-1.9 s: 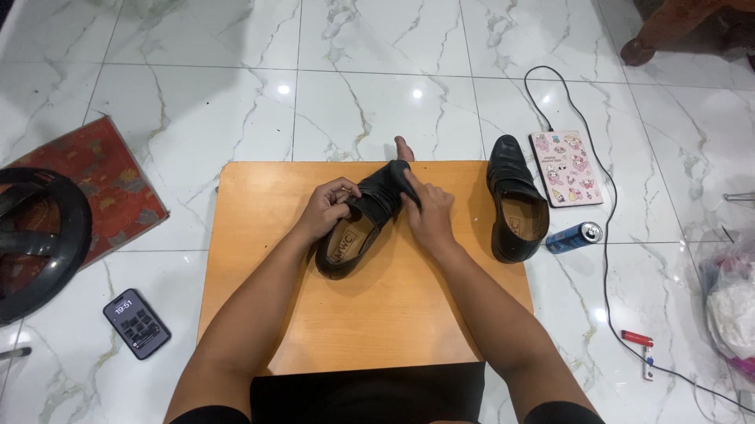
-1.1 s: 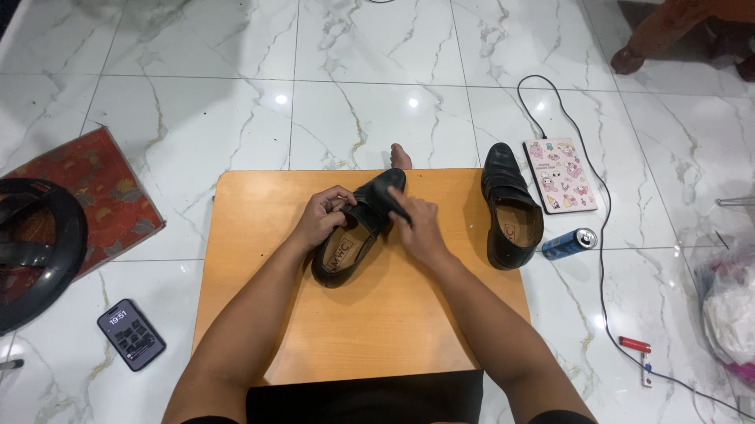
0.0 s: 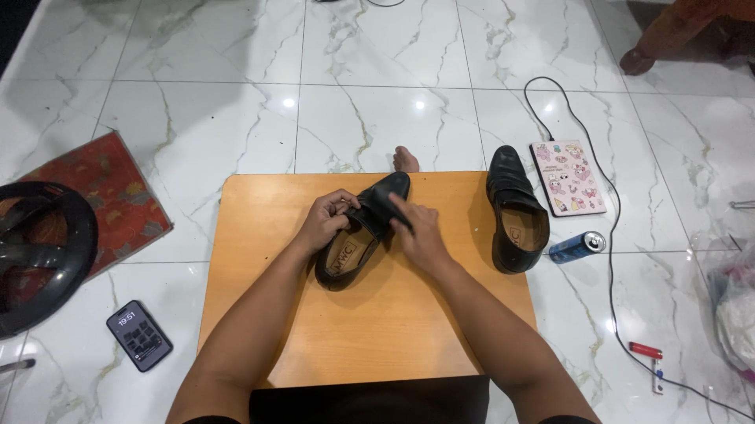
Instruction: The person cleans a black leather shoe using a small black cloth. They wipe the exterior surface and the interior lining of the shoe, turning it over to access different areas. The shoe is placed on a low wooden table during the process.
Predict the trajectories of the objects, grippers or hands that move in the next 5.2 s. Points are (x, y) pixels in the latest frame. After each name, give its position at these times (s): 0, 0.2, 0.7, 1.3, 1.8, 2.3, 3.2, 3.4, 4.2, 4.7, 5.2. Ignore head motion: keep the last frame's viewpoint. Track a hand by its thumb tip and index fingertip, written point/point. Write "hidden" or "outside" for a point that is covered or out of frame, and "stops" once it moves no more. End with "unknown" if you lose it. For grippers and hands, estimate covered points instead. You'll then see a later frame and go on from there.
small black shoe-polishing sponge: (390, 210) (394, 207) (397, 205) (393, 208) (400, 197) (397, 211) (402, 207) (401, 208) (405, 208) (408, 206) (411, 204)
right hand: (392, 222)/(391, 194) (400, 213)/(396, 190) (399, 213)/(395, 189) (394, 218)/(394, 192) (400, 207)/(403, 183) (395, 223)/(397, 195) (402, 213)/(400, 192) (401, 214)/(399, 193) (405, 214)/(403, 194) stops

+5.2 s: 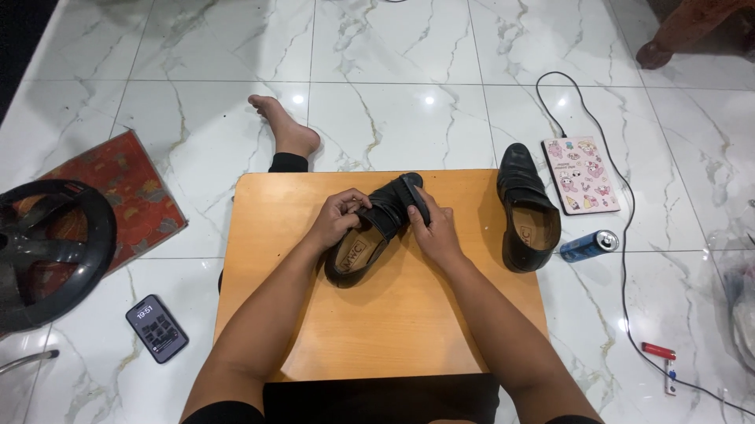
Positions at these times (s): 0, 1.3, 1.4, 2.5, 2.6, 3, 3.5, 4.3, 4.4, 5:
small black shoe-polishing sponge: (415, 199) (397, 209) (401, 205) (409, 204) (407, 203) (406, 198) (387, 224) (393, 214) (388, 222) (414, 197)
right hand: (412, 206)/(409, 191) (395, 220)/(395, 193) (398, 214)/(398, 189) (401, 211)/(406, 187) (401, 210)/(406, 187) (402, 208)/(405, 182) (385, 242)/(384, 210) (390, 229)/(391, 198) (386, 237)/(385, 205) (409, 210)/(415, 184)

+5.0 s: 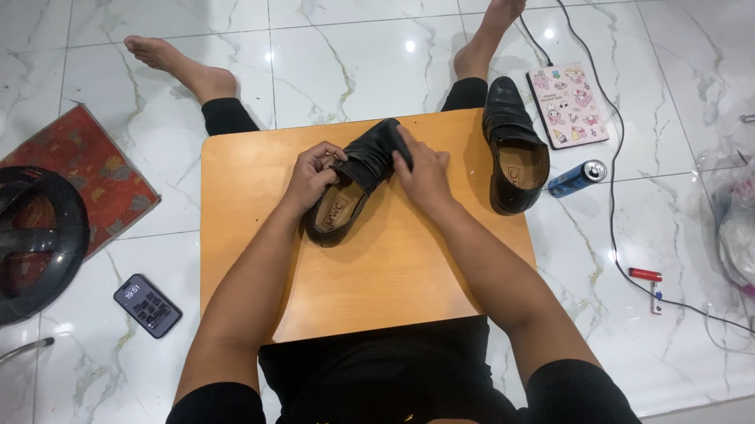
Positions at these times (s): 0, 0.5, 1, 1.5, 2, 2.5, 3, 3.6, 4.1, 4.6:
small black shoe-polishing sponge: (399, 144) (395, 144) (383, 155) (380, 157) (378, 167) (379, 160) (392, 146) (377, 165) (387, 147) (374, 166)
right hand: (395, 158)/(399, 128) (391, 158)/(395, 125) (380, 167)/(380, 135) (381, 172)/(378, 139) (377, 181)/(375, 148) (382, 177)/(380, 145) (389, 159)/(391, 129) (377, 181)/(375, 151) (387, 162)/(383, 132) (373, 183)/(367, 151)

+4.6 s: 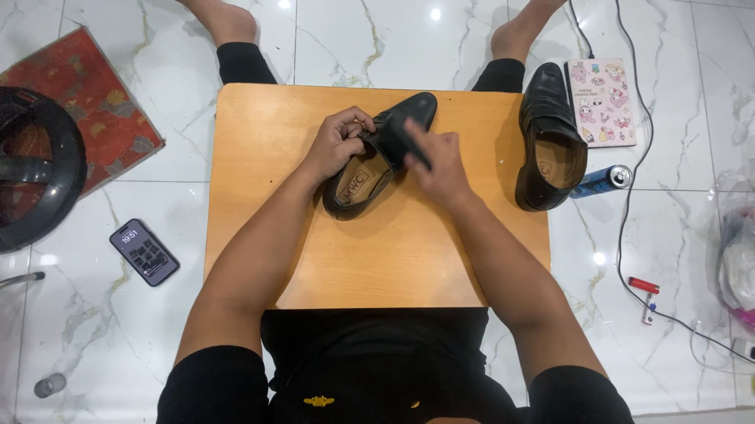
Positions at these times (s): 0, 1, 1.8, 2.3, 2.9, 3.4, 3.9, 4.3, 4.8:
black leather loafer: (379, 154) (380, 155) (378, 156) (377, 157) (380, 162) (367, 169) (383, 161) (368, 153) (368, 151)
small black shoe-polishing sponge: (408, 143) (415, 132) (416, 131) (423, 125) (428, 129) (397, 154) (418, 131) (401, 150) (416, 127)
left hand: (359, 151)/(373, 131) (360, 152)/(373, 132) (360, 152)/(372, 132) (358, 151)/(372, 133) (359, 153)/(371, 136) (347, 160)/(355, 150) (364, 153)/(369, 144) (342, 154)/(353, 135) (347, 150)/(354, 131)
right hand: (403, 160)/(404, 125) (410, 149)/(413, 115) (411, 148)/(414, 116) (420, 139)/(420, 110) (424, 139)/(427, 110) (401, 167)/(399, 139) (416, 140)/(419, 116) (401, 164)/(400, 132) (411, 139)/(415, 110)

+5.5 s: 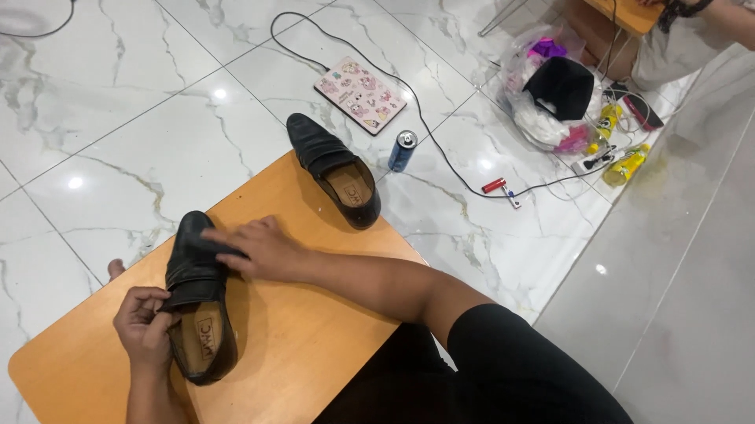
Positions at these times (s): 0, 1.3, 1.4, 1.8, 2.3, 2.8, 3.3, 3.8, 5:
small black shoe-polishing sponge: (216, 246) (223, 240) (222, 240) (216, 266) (221, 238) (216, 243) (229, 239) (222, 290) (228, 252)
left hand: (166, 317)/(164, 299) (167, 295)/(171, 268) (149, 294)/(152, 263) (178, 288)/(164, 257) (191, 309)/(176, 262) (173, 298)/(177, 278) (174, 301)/(177, 291) stops
right hand: (221, 259)/(205, 233) (233, 258)/(227, 227) (237, 256)/(228, 225) (231, 282)/(204, 250) (228, 256)/(210, 225) (222, 252)/(195, 231) (238, 247)/(213, 225) (232, 292)/(198, 292) (240, 260)/(208, 241)

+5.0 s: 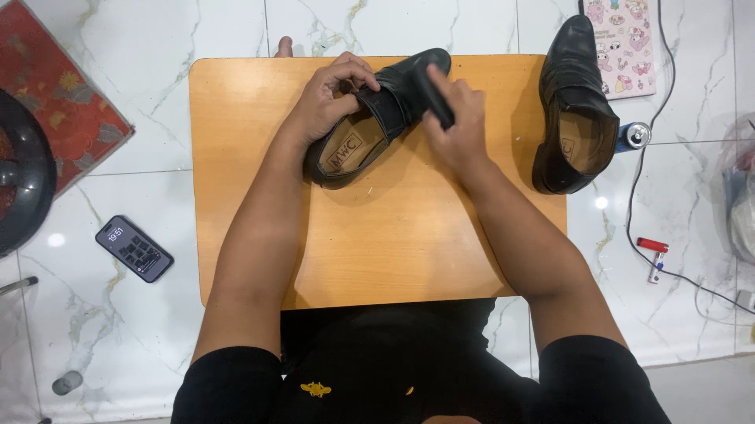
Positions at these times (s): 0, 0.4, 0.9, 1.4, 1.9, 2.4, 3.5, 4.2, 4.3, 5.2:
small black shoe-polishing sponge: (432, 94) (445, 79) (416, 108) (415, 103) (432, 90) (443, 79) (449, 75) (440, 77) (435, 87) (407, 102)
left hand: (364, 102)/(373, 91) (360, 104)/(373, 93) (361, 104)/(372, 92) (350, 81)/(356, 96) (345, 92)/(357, 71) (343, 79)/(337, 54) (368, 112)/(374, 75) (374, 116)/(378, 71) (372, 116)/(378, 71) (371, 112)/(377, 64)
right hand: (432, 110)/(428, 68) (444, 96)/(449, 49) (417, 125)/(411, 80) (413, 122)/(411, 78) (426, 104)/(431, 63) (438, 92)/(447, 52) (448, 96)/(456, 60) (439, 95)/(444, 50) (434, 110)/(438, 61) (406, 120)/(407, 77)

